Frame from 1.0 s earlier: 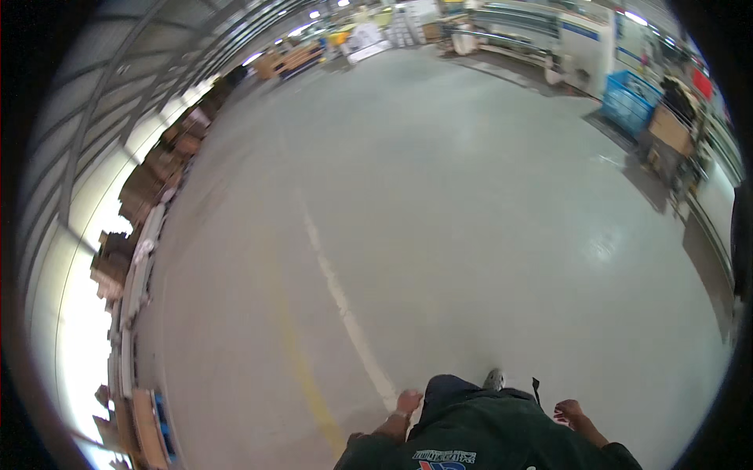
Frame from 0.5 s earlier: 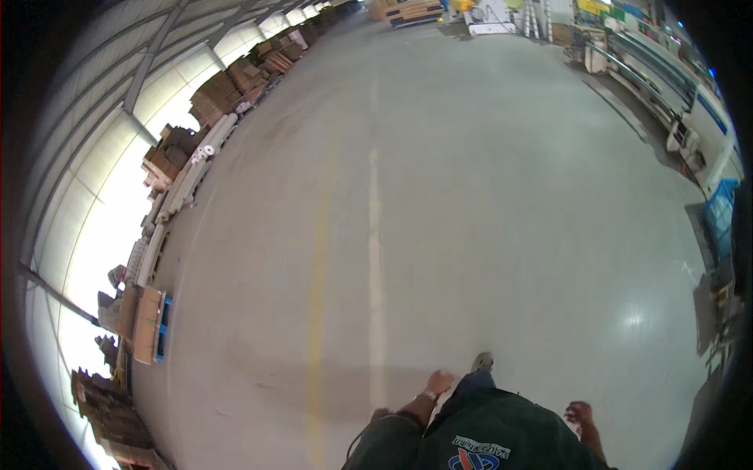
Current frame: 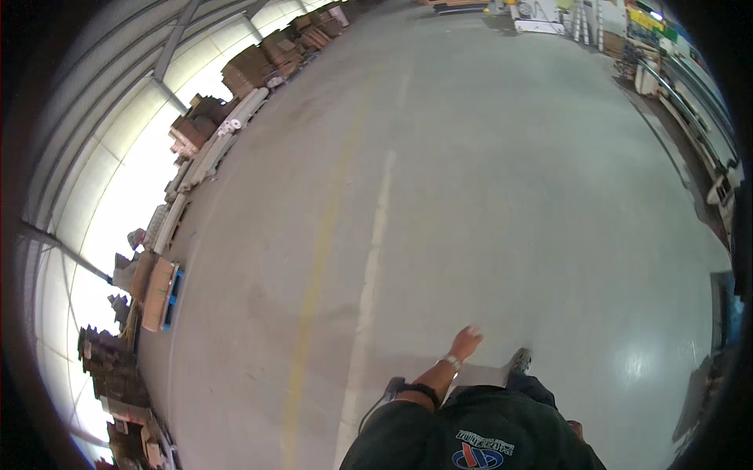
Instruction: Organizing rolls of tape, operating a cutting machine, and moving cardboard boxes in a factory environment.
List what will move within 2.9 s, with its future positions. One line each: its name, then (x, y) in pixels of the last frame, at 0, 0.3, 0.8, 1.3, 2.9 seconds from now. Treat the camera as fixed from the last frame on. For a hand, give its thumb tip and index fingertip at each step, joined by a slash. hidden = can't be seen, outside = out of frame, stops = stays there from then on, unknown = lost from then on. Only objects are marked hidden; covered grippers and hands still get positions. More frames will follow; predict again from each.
left hand: (479, 338)/(479, 331) (464, 369)/(464, 365) (523, 243)/(521, 241) (538, 182)/(537, 178) (563, 89)/(562, 89)
right hand: (563, 424)/(566, 427) (619, 346)/(620, 345) (619, 243)/(618, 245) (627, 184)/(629, 188) (616, 83)/(616, 84)

